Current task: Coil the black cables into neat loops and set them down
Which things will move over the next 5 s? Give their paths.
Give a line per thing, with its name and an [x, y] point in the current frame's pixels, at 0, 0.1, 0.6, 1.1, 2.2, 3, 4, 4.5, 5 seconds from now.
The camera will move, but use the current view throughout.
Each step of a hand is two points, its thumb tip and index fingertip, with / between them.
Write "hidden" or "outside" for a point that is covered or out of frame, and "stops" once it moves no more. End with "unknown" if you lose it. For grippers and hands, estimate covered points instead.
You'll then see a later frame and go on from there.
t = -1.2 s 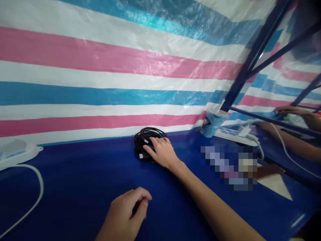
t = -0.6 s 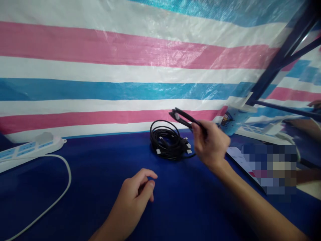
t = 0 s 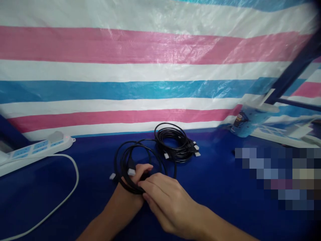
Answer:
black HDMI cable: [137, 167] [134, 172] [134, 181] [146, 167] [145, 75] [159, 89] [143, 76] [130, 115] [131, 75]
left hand: [149, 184]/[155, 171] [145, 183]/[152, 174] [144, 187]/[147, 181] [158, 176]/[133, 206] unknown
right hand: [150, 196]/[138, 188] [161, 184]/[149, 181] [145, 201]/[150, 198] [162, 171]/[158, 148] [172, 32]/[172, 23] [167, 49]/[158, 44] unknown

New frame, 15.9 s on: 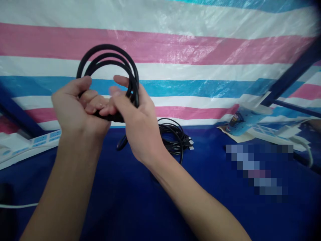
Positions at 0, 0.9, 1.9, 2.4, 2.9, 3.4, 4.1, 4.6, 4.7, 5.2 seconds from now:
black HDMI cable: [108, 84] [98, 74] [141, 83] [167, 127] [124, 89] [153, 108] [141, 117] [113, 87] [117, 88] [141, 99]
left hand: [96, 84]/[82, 99] [79, 76]/[77, 93] [117, 50]/[109, 32] [161, 115]/[167, 84] [115, 86]/[97, 95] [141, 102]/[142, 83] [118, 68]/[112, 88] [71, 68]/[79, 80] [76, 67]/[83, 83] [122, 69]/[127, 89]
right hand: [106, 83]/[116, 82] [116, 83]/[124, 77] [156, 66]/[149, 66] [157, 105]/[151, 106] [131, 65]/[126, 78] [157, 86]/[161, 99] [146, 87]/[144, 75] [158, 73]/[145, 79] [131, 84]/[135, 86] [151, 97]/[147, 90]

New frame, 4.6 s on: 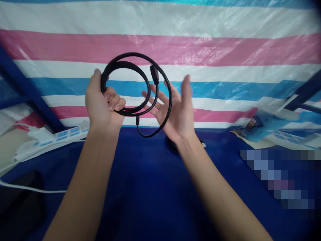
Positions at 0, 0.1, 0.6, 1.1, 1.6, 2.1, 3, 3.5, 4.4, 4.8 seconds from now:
black HDMI cable: [134, 88] [139, 89] [161, 100] [159, 102] [159, 101] [169, 105] [163, 101] [161, 109] [162, 117] [160, 101]
left hand: [100, 71]/[107, 82] [105, 70]/[111, 84] [146, 72]/[150, 91] [140, 79]/[142, 100] [147, 67]/[138, 99] [160, 71]/[166, 86] [151, 63]/[150, 79] [164, 87]/[157, 97] [167, 112]/[167, 112] [163, 85]/[156, 90]
right hand: [182, 75]/[166, 81] [155, 86]/[155, 87] [170, 99]/[167, 92] [170, 73]/[158, 80] [175, 69]/[164, 70] [170, 85]/[171, 102] [166, 88]/[170, 85] [164, 83]/[169, 98] [159, 94]/[154, 101] [175, 64]/[168, 91]

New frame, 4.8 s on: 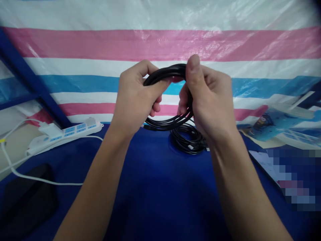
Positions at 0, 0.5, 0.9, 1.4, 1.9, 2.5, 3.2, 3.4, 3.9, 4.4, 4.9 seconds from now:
black HDMI cable: [168, 97] [172, 114] [173, 112] [174, 92] [168, 95] [163, 113] [169, 111] [166, 105] [154, 85] [187, 92] [193, 117]
left hand: [171, 81]/[165, 86] [188, 99]/[180, 112] [189, 97]/[180, 100] [174, 88]/[167, 90] [163, 86]/[153, 84] [163, 100]/[160, 90] [171, 106]/[171, 104] [166, 96]/[160, 92] [143, 80]/[136, 85] [186, 93]/[185, 90] [195, 113]/[188, 120]
right hand: [186, 58]/[176, 87] [191, 60]/[184, 106] [196, 60]/[194, 99] [199, 51]/[195, 99] [184, 55]/[180, 89] [172, 98]/[164, 93] [170, 107]/[170, 104] [168, 100]/[172, 90] [173, 91]/[172, 80] [189, 88]/[190, 83] [189, 105]/[197, 113]

